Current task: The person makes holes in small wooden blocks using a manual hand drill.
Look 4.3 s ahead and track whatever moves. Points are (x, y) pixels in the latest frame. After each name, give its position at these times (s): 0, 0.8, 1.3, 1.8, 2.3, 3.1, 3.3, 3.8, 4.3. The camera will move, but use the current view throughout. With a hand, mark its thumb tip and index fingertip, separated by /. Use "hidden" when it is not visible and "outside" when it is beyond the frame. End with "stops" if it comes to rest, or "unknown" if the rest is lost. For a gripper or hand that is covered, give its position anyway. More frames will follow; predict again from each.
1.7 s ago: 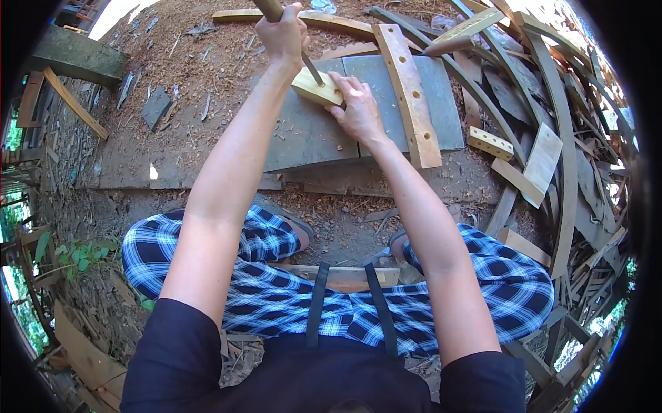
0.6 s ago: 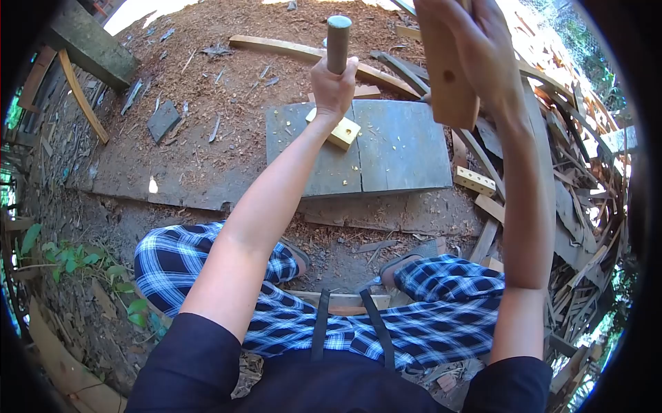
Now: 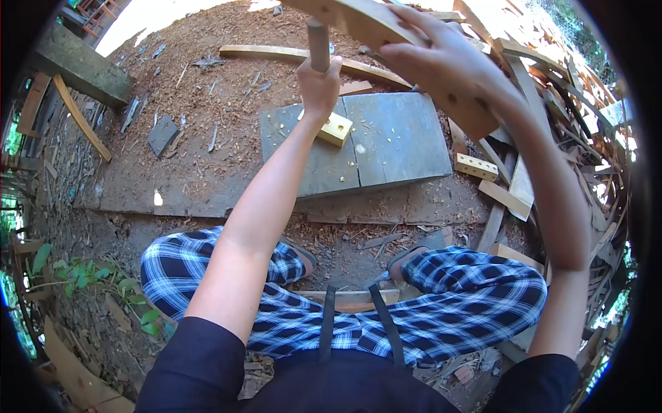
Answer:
chisel with round wooden handle: (320, 60) (307, 58) (307, 55) (339, 92) (299, 66) (311, 66) (307, 59) (327, 49) (331, 54)
long curved wooden plank with holes: (398, 41) (403, 124) (403, 124) (403, 124) (403, 124) (403, 124) (403, 124) (400, 97) (431, 24)
left hand: (338, 60)/(334, 70) (331, 52)/(323, 61) (324, 46)/(319, 57) (365, 89)/(354, 102) (323, 45)/(312, 64) (331, 49)/(325, 68) (326, 47)/(321, 66) (346, 51)/(337, 66) (350, 57)/(342, 72)
right hand: (386, 65)/(392, 28) (325, 139)/(341, 121) (321, 140)/(339, 123) (327, 148)/(332, 121) (342, 123)/(317, 106) (339, 120)/(317, 106) (350, 116)/(331, 89) (397, 108)/(400, 99) outside

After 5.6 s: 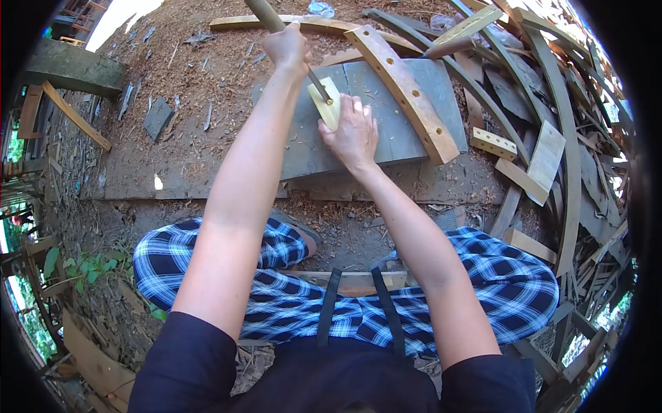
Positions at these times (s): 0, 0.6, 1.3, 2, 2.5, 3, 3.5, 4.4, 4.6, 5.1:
chisel with round wooden handle: (277, 27) (262, 56) (302, 24) (311, 16) (328, 29) (329, 30) (324, 35) (283, 25) (320, 43) (297, 45)
small yellow wooden block with holes: (327, 103) (323, 100) (322, 102) (337, 100) (337, 100) (337, 100) (337, 100) (328, 99) (321, 108) (339, 113)
long curved wooden plank with holes: (407, 93) (407, 93) (407, 93) (400, 88) outside outside (400, 72) (409, 88) stops
left hand: (297, 21)/(290, 32) (267, 35)/(262, 49) (330, 15)/(316, 32) (330, 16)/(329, 30) (351, 27)/(345, 43) (352, 30)/(351, 40) (340, 21)/(341, 35) (308, 15)/(305, 23) (332, 26)/(334, 36) (317, 34)/(317, 54)
right hand: (324, 125)/(344, 100) (327, 124)/(337, 94) (349, 108)/(323, 85) (408, 121)/(426, 101) outside (419, 35)/outside (375, 104)/(402, 64) (315, 125)/(356, 77) (318, 124)/(366, 87) (343, 131)/(344, 91)

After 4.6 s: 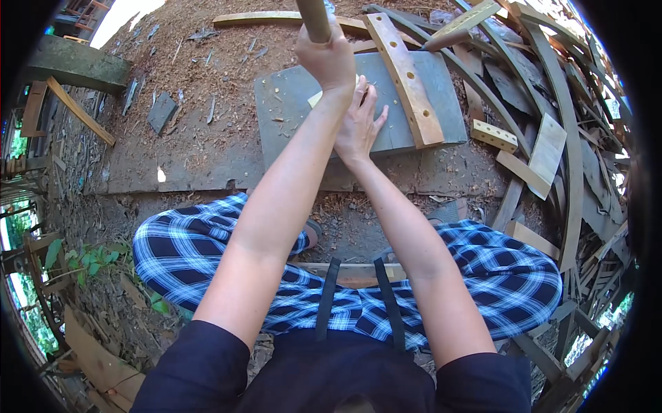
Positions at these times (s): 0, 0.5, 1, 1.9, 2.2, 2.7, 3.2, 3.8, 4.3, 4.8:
chisel with round wooden handle: (319, 33) (296, 36) (258, 83) (254, 54) (254, 58) (251, 64) (275, 37) (273, 57) stops
small yellow wooden block with holes: (321, 98) (339, 103) (337, 89) (334, 93) stops
long curved wooden plank with holes: (408, 78) (408, 78) (408, 78) (408, 78) (408, 78) (408, 78) (408, 78) (400, 75) (261, 18) (271, 9)
left hand: (330, 17)/(331, 27) (315, 25)/(316, 44) (247, 67)/(260, 74) (254, 31)/(264, 49) (247, 33)/(260, 49) (243, 40)/(255, 55) (275, 22)/(283, 30) (270, 32)/(289, 50) (277, 30)/(293, 44) (278, 27)/(291, 33)
right hand: (318, 114)/(365, 77) (343, 120)/(343, 82) (341, 104)/(363, 74) (318, 114)/(354, 78) (309, 112)/(353, 79) (306, 112)/(353, 81) (312, 116)/(352, 84) (406, 95)/(420, 83) (292, 24)/outside (338, 49)/outside

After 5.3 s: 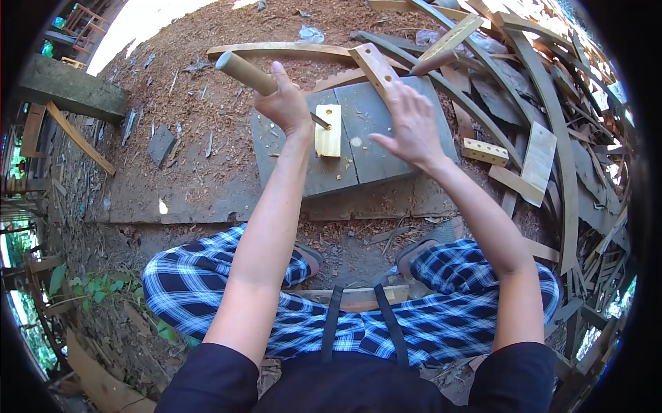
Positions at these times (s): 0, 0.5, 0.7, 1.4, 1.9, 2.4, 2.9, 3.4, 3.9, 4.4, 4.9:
chisel with round wooden handle: (267, 87) (279, 72) (286, 80) (238, 67) (278, 58) (288, 49) (307, 46) (363, 50) (358, 63) (334, 68) (286, 67)
long curved wooden plank with holes: (391, 91) (401, 108) (401, 108) (401, 108) (401, 108) (401, 108) (401, 108) (423, 75) (456, 50) (462, 61) (399, 102)
left hand: (275, 64)/(284, 81) (289, 54)/(283, 63) (294, 60)/(287, 69) (258, 48)/(253, 70) (295, 37)/(291, 61) (308, 31)/(302, 58) (329, 41)/(322, 56) (383, 59)/(372, 68) (380, 76)/(366, 82) (357, 77)/(349, 83) (311, 58)/(312, 71)
right hand: (373, 139)/(390, 88) (322, 161)/(331, 101) (321, 161)/(331, 100) (348, 137)/(321, 104) (349, 132)/(330, 104) (352, 125)/(327, 101) (371, 110)/(345, 94) (422, 89)/(420, 86) (452, 49)/(455, 16) (443, 54)/(449, 17) (404, 122)/(415, 85)

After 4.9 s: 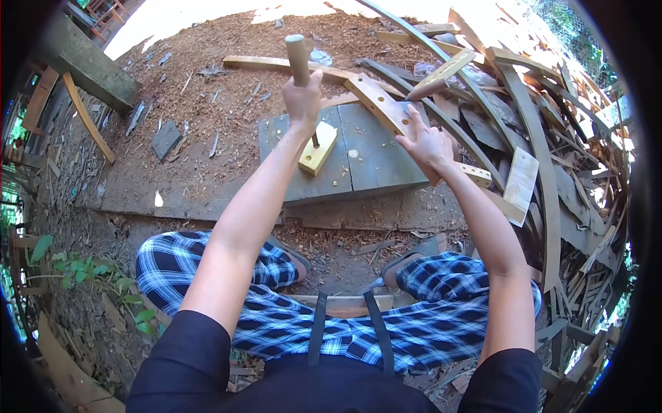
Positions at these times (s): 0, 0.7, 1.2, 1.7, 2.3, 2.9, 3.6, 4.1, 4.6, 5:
chisel with round wooden handle: (302, 78) (266, 95) (285, 77) (289, 78) (299, 76) (299, 81) (312, 84) (313, 103) (287, 81) (262, 126)
long curved wooden plank with holes: (395, 120) (398, 124) (398, 124) (398, 124) (398, 124) (390, 75) (389, 108) (392, 136) stops
left hand: (325, 74)/(324, 84) (277, 79)/(277, 96) (307, 66)/(297, 85) (309, 66)/(301, 85) (319, 69)/(311, 83) (313, 75)/(313, 89) (327, 77)/(327, 88) (330, 89)/(330, 101) (298, 72)/(294, 85) (258, 108)/(260, 119)
right hand: (399, 138)/(410, 106) (325, 166)/(334, 130) (335, 163)/(326, 132) (334, 161)/(325, 133) (336, 155)/(336, 124) (393, 99)/(401, 98) (398, 135)/(410, 101) (324, 167)/(335, 138) (326, 161)/(340, 139) (326, 161)/(342, 138)

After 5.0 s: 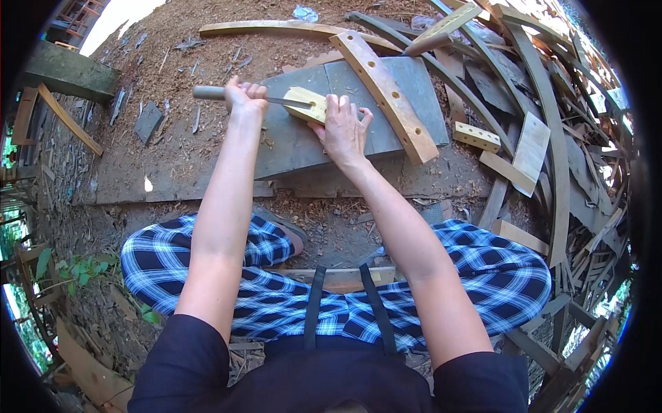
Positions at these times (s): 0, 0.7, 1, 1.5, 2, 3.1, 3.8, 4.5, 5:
chisel with round wooden handle: (240, 95) (246, 41) (231, 31) (254, 38) (258, 30) (299, 24) (261, 27) (284, 22) (280, 23)
small yellow wooden block with holes: (308, 105) (325, 98) (349, 98) (317, 107) (314, 106) (317, 110) (310, 104) stops
left hand: (234, 76)/(237, 88) (263, 21)/(263, 39) (248, 11)/(248, 28) (273, 19)/(271, 39) (279, 15)/(274, 35) (320, 16)/(318, 32) (280, 13)/(277, 32) (303, 10)/(301, 31) (297, 14)/(297, 31)
right hand: (314, 126)/(329, 100) (321, 114)/(343, 114) (362, 90)/(347, 113) (311, 131)/(338, 115) (310, 131)/(336, 114) (318, 144)/(339, 106) (308, 126)/(329, 91) (310, 121)/(333, 90) (387, 107)/(407, 86)

